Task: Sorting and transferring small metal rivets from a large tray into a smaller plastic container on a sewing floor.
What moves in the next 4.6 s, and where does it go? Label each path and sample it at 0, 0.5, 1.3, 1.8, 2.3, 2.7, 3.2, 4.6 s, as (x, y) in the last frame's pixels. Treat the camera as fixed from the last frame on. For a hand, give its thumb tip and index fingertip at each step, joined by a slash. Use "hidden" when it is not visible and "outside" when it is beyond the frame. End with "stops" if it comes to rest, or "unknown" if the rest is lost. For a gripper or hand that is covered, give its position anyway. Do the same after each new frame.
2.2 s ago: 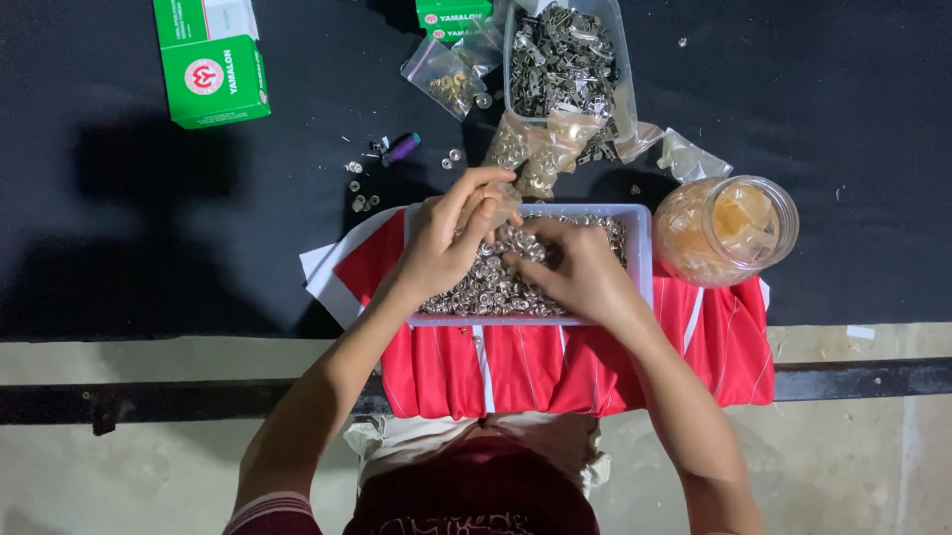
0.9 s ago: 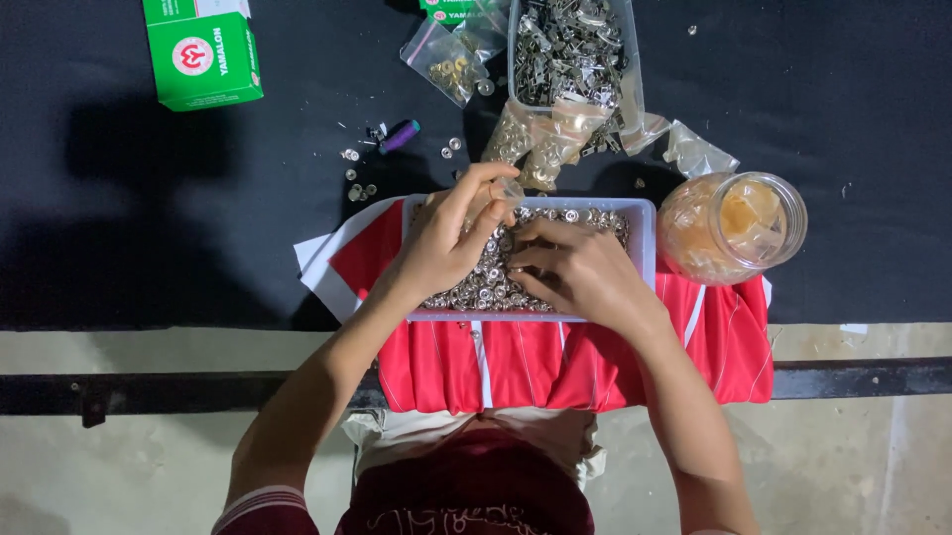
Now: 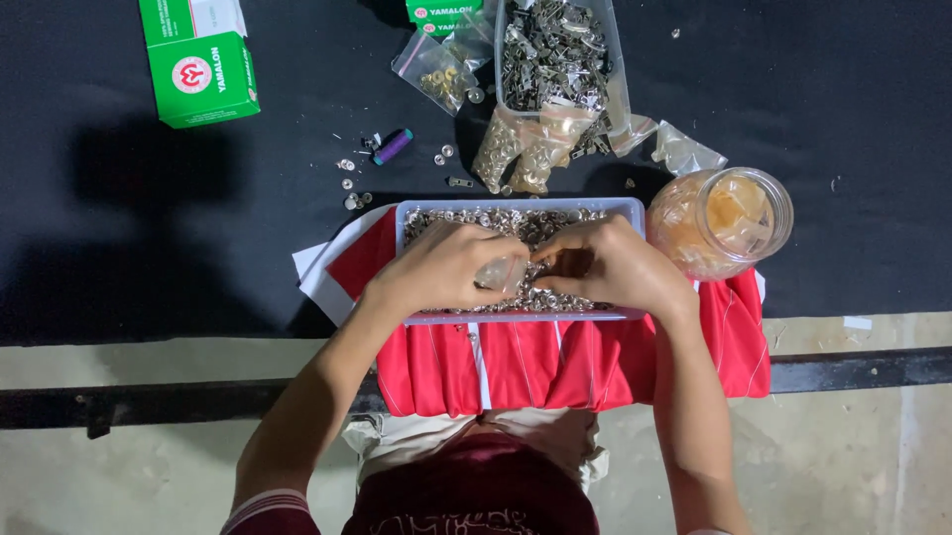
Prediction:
small clear plastic bag: (500, 273) (497, 265) (492, 262) (477, 248) (477, 242) stops
left hand: (504, 295)/(524, 259) (504, 277)/(526, 260) (497, 271)/(526, 246) (507, 247)/(522, 233) (514, 249)/(526, 235) (509, 244)/(520, 232) (511, 239)/(518, 212) (507, 244)/(517, 233)
right hand: (539, 283)/(536, 262) (538, 257)/(532, 247) (537, 250)/(530, 239) (528, 243)/(522, 229) (525, 248)/(521, 232) (522, 257)/(518, 233) (529, 248)/(528, 236) (521, 255)/(526, 242)

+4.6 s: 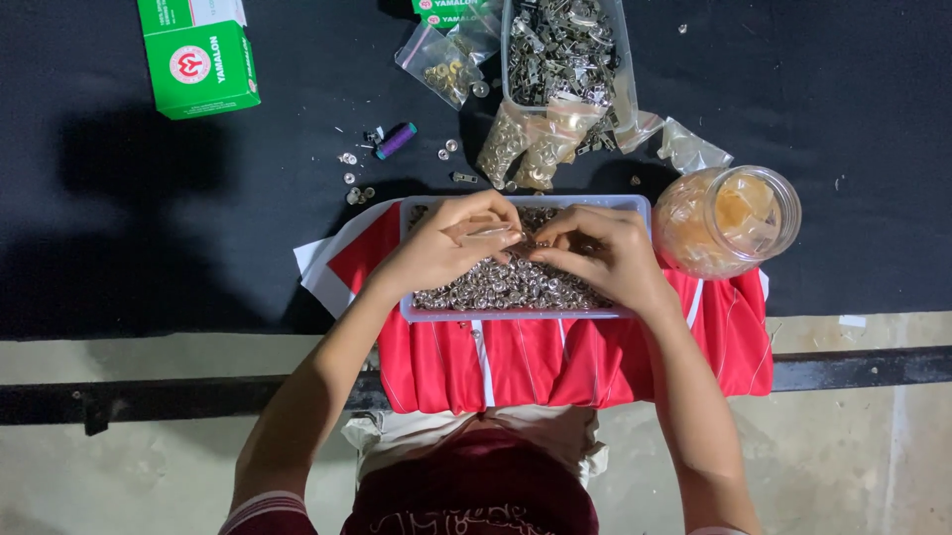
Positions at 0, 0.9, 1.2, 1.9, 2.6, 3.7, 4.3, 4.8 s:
small clear plastic bag: (482, 232) (476, 227) (482, 235) (491, 254) (455, 200) (483, 235) (480, 235) (499, 244)
left hand: (514, 240)/(524, 229) (518, 235)/(522, 228) (525, 250)/(527, 237) (513, 278)/(526, 237) (505, 209)/(469, 182) (517, 239)/(528, 232) (518, 241)/(529, 234) (521, 260)/(532, 230)
right hand: (529, 252)/(534, 239) (528, 250)/(529, 240) (531, 247)/(531, 247) (513, 262)/(512, 257) (499, 305)/(492, 264) (538, 229)/(528, 219) (533, 238)/(526, 226) (531, 249)/(537, 239)

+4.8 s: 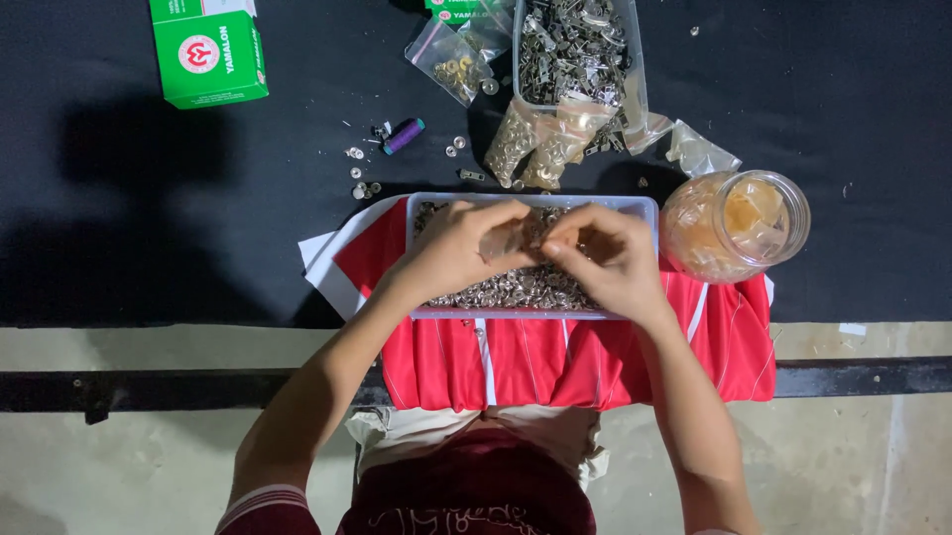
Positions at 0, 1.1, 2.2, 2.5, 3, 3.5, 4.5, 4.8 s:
small clear plastic bag: (507, 241) (497, 222) (504, 243) (508, 242) (492, 214) (495, 209) (497, 221) (499, 227)
left hand: (529, 258)/(540, 228) (521, 241)/(531, 181) (532, 253)/(546, 243) (539, 269)/(553, 215) (527, 231)/(528, 206) (524, 225)/(515, 199) (525, 229)/(528, 210) (524, 240)/(533, 209)
right hand: (539, 247)/(546, 237) (534, 285)/(528, 276) (541, 248)/(545, 240) (551, 241)/(550, 235) (563, 241)/(569, 222) (531, 300)/(537, 243) (536, 280)/(519, 226) (537, 270)/(522, 222)

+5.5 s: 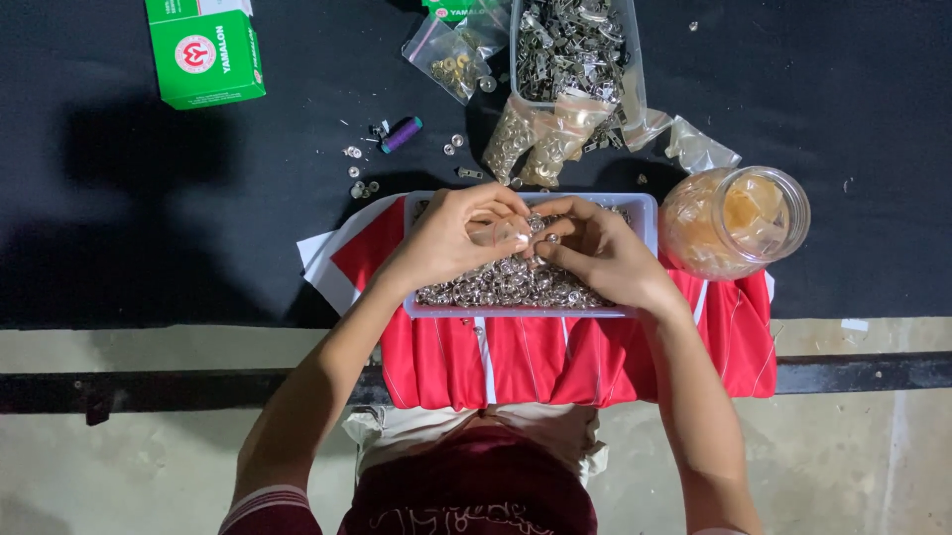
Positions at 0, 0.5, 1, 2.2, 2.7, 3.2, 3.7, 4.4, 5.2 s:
small clear plastic bag: (498, 232) (498, 227) (502, 229) (482, 203) (472, 186) (482, 192) (480, 206) (477, 224) (475, 234)
left hand: (525, 244)/(534, 210) (540, 242)/(542, 192) (538, 250)/(532, 214) (520, 208)/(528, 190) (483, 199)/(474, 148) (505, 202)/(506, 159) (468, 256)/(471, 244) (489, 230)/(498, 226) (509, 277)/(501, 215)
right hand: (537, 258)/(525, 215) (545, 248)/(536, 207) (546, 230)/(539, 206) (551, 228)/(535, 221) (513, 280)/(502, 255) (582, 256)/(544, 245) (553, 270)/(580, 247) (563, 269)/(546, 230) (539, 299)/(546, 236)

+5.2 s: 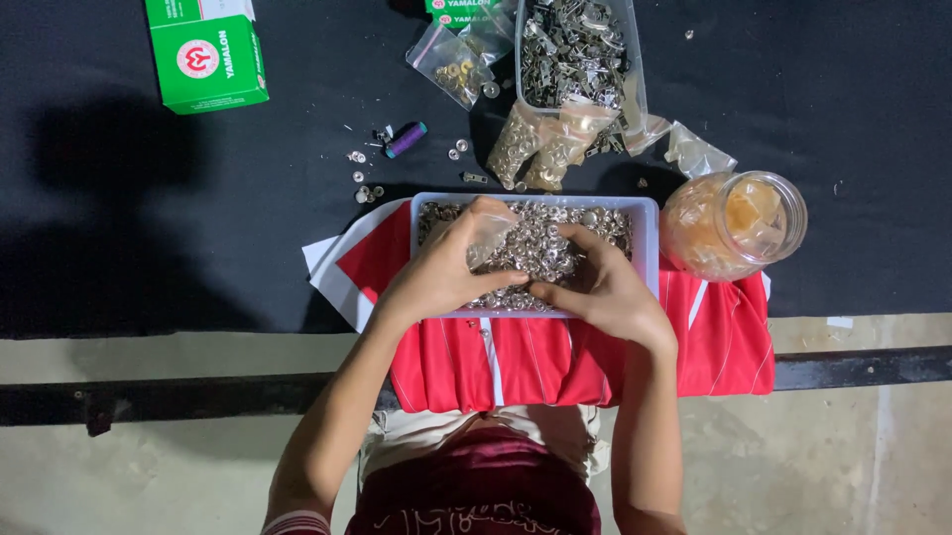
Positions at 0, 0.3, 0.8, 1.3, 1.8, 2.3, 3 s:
left hand: (521, 280)/(512, 219) (512, 265)/(514, 212) (521, 287)/(524, 223) (507, 258)/(527, 234) (505, 244)/(526, 237) (500, 235)/(521, 227) (510, 253)/(516, 235)
right hand: (549, 301)/(554, 239) (541, 285)/(547, 242) (537, 296)/(543, 238) (547, 276)/(546, 235) (563, 250)/(543, 235) (577, 253)/(558, 231) (526, 256)/(533, 239)

